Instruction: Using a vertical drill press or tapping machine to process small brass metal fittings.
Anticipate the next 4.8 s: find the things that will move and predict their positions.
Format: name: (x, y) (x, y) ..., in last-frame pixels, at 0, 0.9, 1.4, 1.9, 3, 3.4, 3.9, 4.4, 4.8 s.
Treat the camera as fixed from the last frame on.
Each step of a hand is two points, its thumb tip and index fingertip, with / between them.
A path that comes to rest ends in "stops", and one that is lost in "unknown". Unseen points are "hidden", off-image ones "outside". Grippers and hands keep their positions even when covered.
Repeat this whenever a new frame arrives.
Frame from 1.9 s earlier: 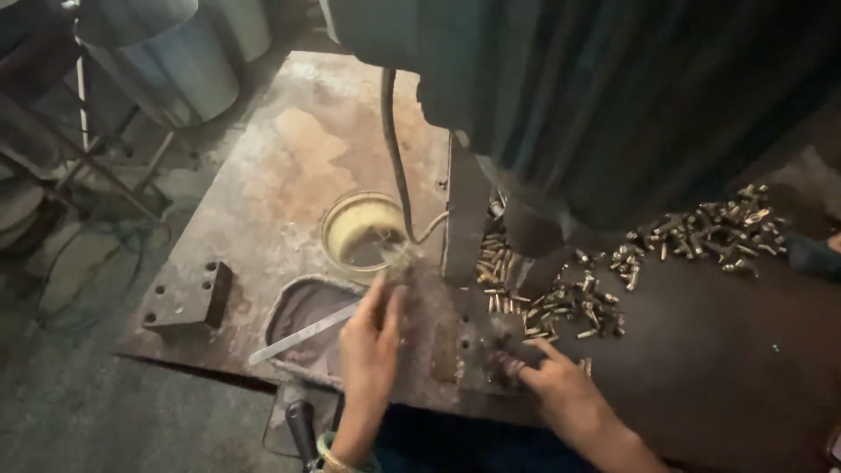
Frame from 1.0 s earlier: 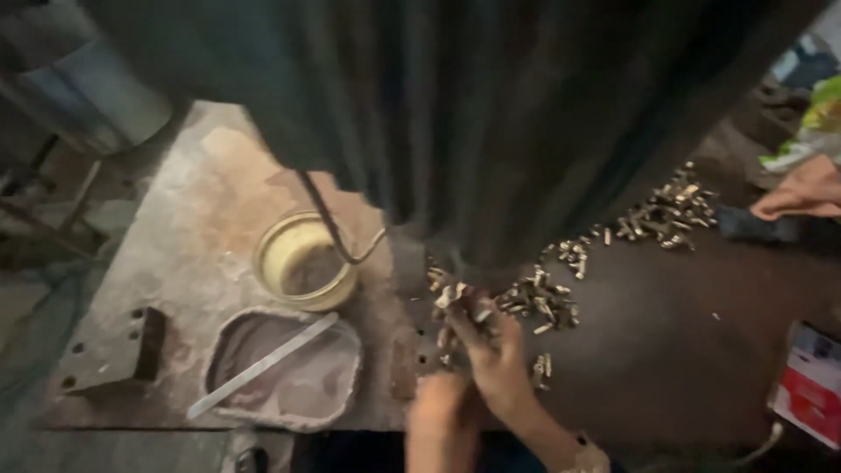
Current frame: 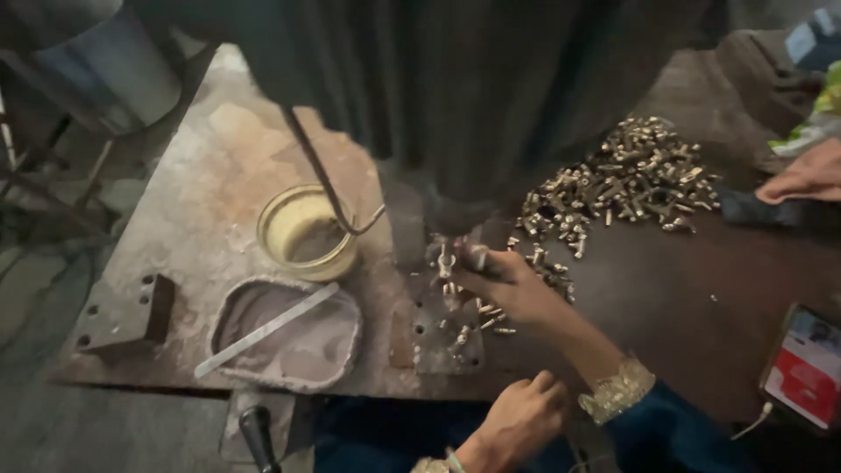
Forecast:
small brass valve fitting: (445, 263) (459, 269) (456, 263) (459, 261) (459, 274) hidden hidden hidden hidden
small brass valve fitting: (463, 339) (463, 339) (463, 339) (463, 339) (463, 339) (464, 325) (454, 292) (446, 256) (444, 257)
small brass pin: hidden (345, 359) (449, 360) hidden hidden hidden hidden hidden hidden
left hand: (551, 421)/(558, 408) (341, 357)/(342, 349) (444, 379)/(438, 369) (450, 328)/(442, 319) (437, 306)/(448, 277) (446, 324)/(445, 310) (456, 318)/(450, 290) (471, 330)/(476, 309) (511, 315)/(506, 309)
right hand: (456, 275)/(443, 269) (466, 280)/(455, 270) (465, 275)/(454, 271) (468, 281)/(460, 265) (474, 298)/(466, 283) (484, 356)/(475, 331) (476, 322)/(469, 293) (462, 266)/(451, 261) (456, 271)/(442, 265)

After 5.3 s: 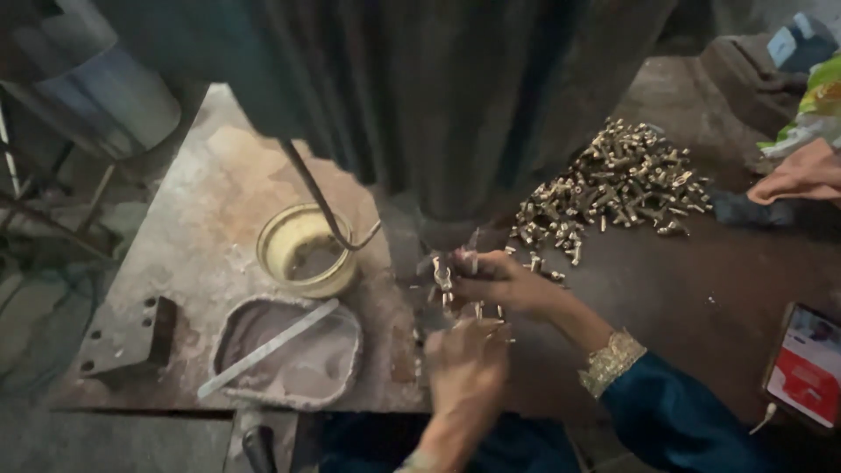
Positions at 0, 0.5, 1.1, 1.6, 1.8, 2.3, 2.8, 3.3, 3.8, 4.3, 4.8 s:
small brass valve fitting: (442, 276) (452, 272) (449, 272) (447, 269) (448, 275) (447, 268) (451, 268) (471, 332) (443, 297) hidden hidden
small brass valve fitting: hidden (463, 325) (463, 325) (463, 325) (463, 325) (463, 325) (463, 325) (463, 325) (463, 325) (463, 325) (447, 292)
small brass pin: hidden hidden (345, 365) (441, 351) (446, 346) hidden hidden hidden hidden hidden hidden
left hand: (499, 349)/(503, 326) (488, 406)/(491, 388) (336, 370)/(342, 359) (435, 376)/(430, 361) (446, 367)/(438, 356) (422, 334)/(415, 313) (418, 354)/(406, 327) (402, 340)/(409, 309) (429, 338)/(442, 303) (399, 341)/(400, 317) (442, 311)/(430, 282)
right hand: (455, 284)/(436, 274) (456, 289)/(449, 280) (464, 287)/(451, 276) (463, 288)/(453, 272) (461, 285)/(450, 273) (460, 287)/(450, 280) (460, 282)/(448, 278) (493, 330)/(491, 302) (473, 326)/(466, 305) (496, 370)/(488, 342) (455, 313)/(450, 291)

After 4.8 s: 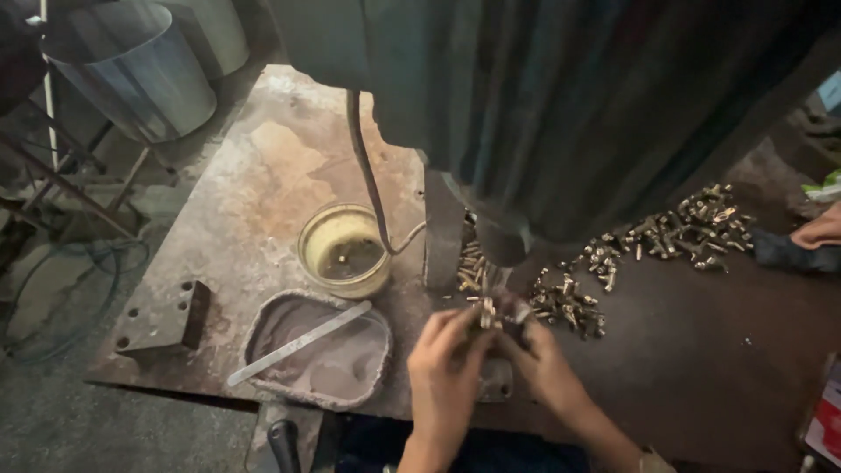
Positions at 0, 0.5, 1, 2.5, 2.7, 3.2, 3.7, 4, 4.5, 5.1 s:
small brass valve fitting: (489, 314) (486, 300) (481, 294) (478, 282) (481, 281) (494, 286) stops
small brass pin: hidden hidden hidden hidden hidden hidden hidden (412, 372) (474, 376) hidden
left hand: (489, 335)/(479, 304) (537, 409)/(540, 387) (562, 396)/(555, 360) (528, 419)/(522, 401) (515, 417)/(521, 387) (380, 388)/(392, 359) (366, 377)/(372, 358) (398, 384)/(397, 372) (471, 393)/(463, 383) (474, 352)/(475, 334)
right hand: (494, 336)/(488, 313) (492, 315)/(483, 308) (493, 307)/(484, 295) (490, 295)/(474, 281) (491, 297)/(476, 285) (499, 313)/(490, 306) (504, 306)/(494, 294) (501, 305)/(494, 292) (504, 301)/(491, 285) (500, 307)/(494, 290)

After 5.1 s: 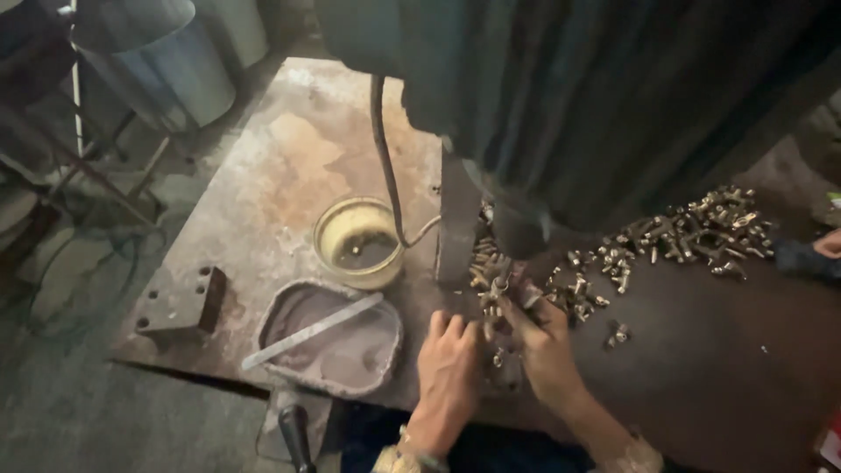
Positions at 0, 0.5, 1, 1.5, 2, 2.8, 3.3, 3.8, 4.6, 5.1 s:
small brass valve fitting: (501, 284) (504, 289) (508, 323) hidden hidden hidden hidden hidden hidden hidden
small brass valve fitting: (498, 357) (498, 357) (498, 357) (496, 352) (514, 279) (497, 277) (494, 288) (489, 279) (501, 286) (500, 285)
left hand: (478, 351)/(480, 333) (458, 378)/(448, 349) (469, 345)/(478, 320) (401, 314)/(387, 280) (499, 303)/(496, 267) (560, 413)/(558, 405) (509, 391)/(531, 365) (540, 395)/(538, 376) (372, 374)/(379, 361) (469, 422)/(462, 410)
right hand: (507, 307)/(501, 290) (510, 302)/(497, 288) (519, 342)/(511, 323) (523, 376)/(503, 356) (505, 309)/(499, 292) (498, 297)/(491, 279) (502, 296)/(486, 277) (499, 293)/(484, 277) (507, 310)/(500, 290) (502, 295)/(492, 288)

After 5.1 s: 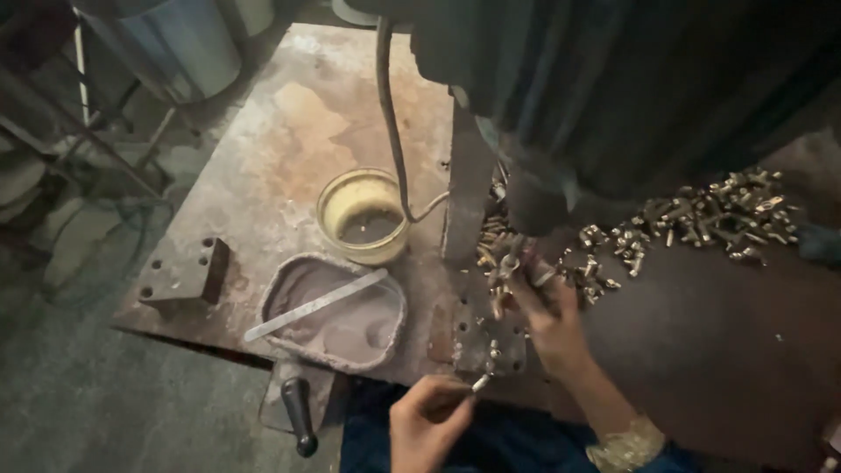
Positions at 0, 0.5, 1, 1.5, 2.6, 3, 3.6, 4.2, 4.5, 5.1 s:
small brass valve fitting: (509, 265) (509, 261) (507, 258) (508, 271) (369, 201) stops
small brass valve fitting: (494, 351) (494, 351) (494, 351) (494, 351) (496, 330) (509, 262) (498, 268) (498, 253) (501, 252) (513, 264)
left hand: (472, 403)/(465, 390) (475, 368)/(460, 357) (473, 328)/(465, 307) (461, 349)/(445, 314) (487, 345)/(476, 309) (488, 284)/(475, 247) (551, 289)/(520, 277) (492, 363)/(498, 345) (551, 356)/(553, 345) (513, 417)/(509, 403)
right hand: (510, 276)/(500, 268) (510, 279)/(501, 265) (506, 279)/(495, 264) (511, 283)/(500, 268) (511, 357)/(504, 330) (511, 291)/(504, 284) (495, 283)/(492, 274) (505, 276)/(490, 265) (489, 282)/(484, 268) (517, 280)/(508, 271)

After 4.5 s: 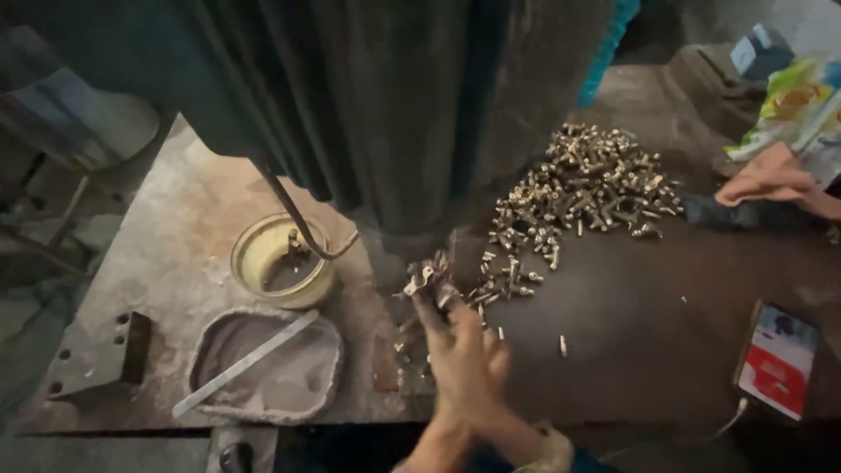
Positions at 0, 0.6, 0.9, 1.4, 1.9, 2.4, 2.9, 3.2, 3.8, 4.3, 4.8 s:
small brass valve fitting: (418, 280) (429, 289) (415, 296) (418, 298) (420, 292) (419, 294) (422, 289) (419, 292) (440, 340) (274, 272) (274, 272)
small brass valve fitting: (437, 362) (435, 363) (435, 363) (435, 363) (435, 363) (435, 363) (435, 363) (435, 363) (435, 363) (439, 355) (414, 311)
small brass pin: hidden hidden hidden (331, 384) (411, 386) hidden hidden hidden hidden hidden hidden
left hand: (498, 368)/(497, 357) (465, 438)/(460, 424) (295, 403)/(298, 389) (314, 393)/(320, 382) (409, 409)/(399, 393) (412, 370)/(393, 337) (403, 390)/(391, 363) (401, 391)/(389, 365) (420, 373)/(418, 357) (388, 375)/(370, 336) (416, 324)/(386, 293)
right hand: (415, 309)/(411, 297) (440, 303)/(432, 296) (433, 307)/(423, 295) (435, 309)/(424, 298) (433, 302)/(424, 291) (434, 307)/(423, 294) (432, 307)/(421, 300) (434, 305)/(422, 299) (465, 364)/(453, 344) (468, 372)/(450, 354) (433, 325)/(429, 307)

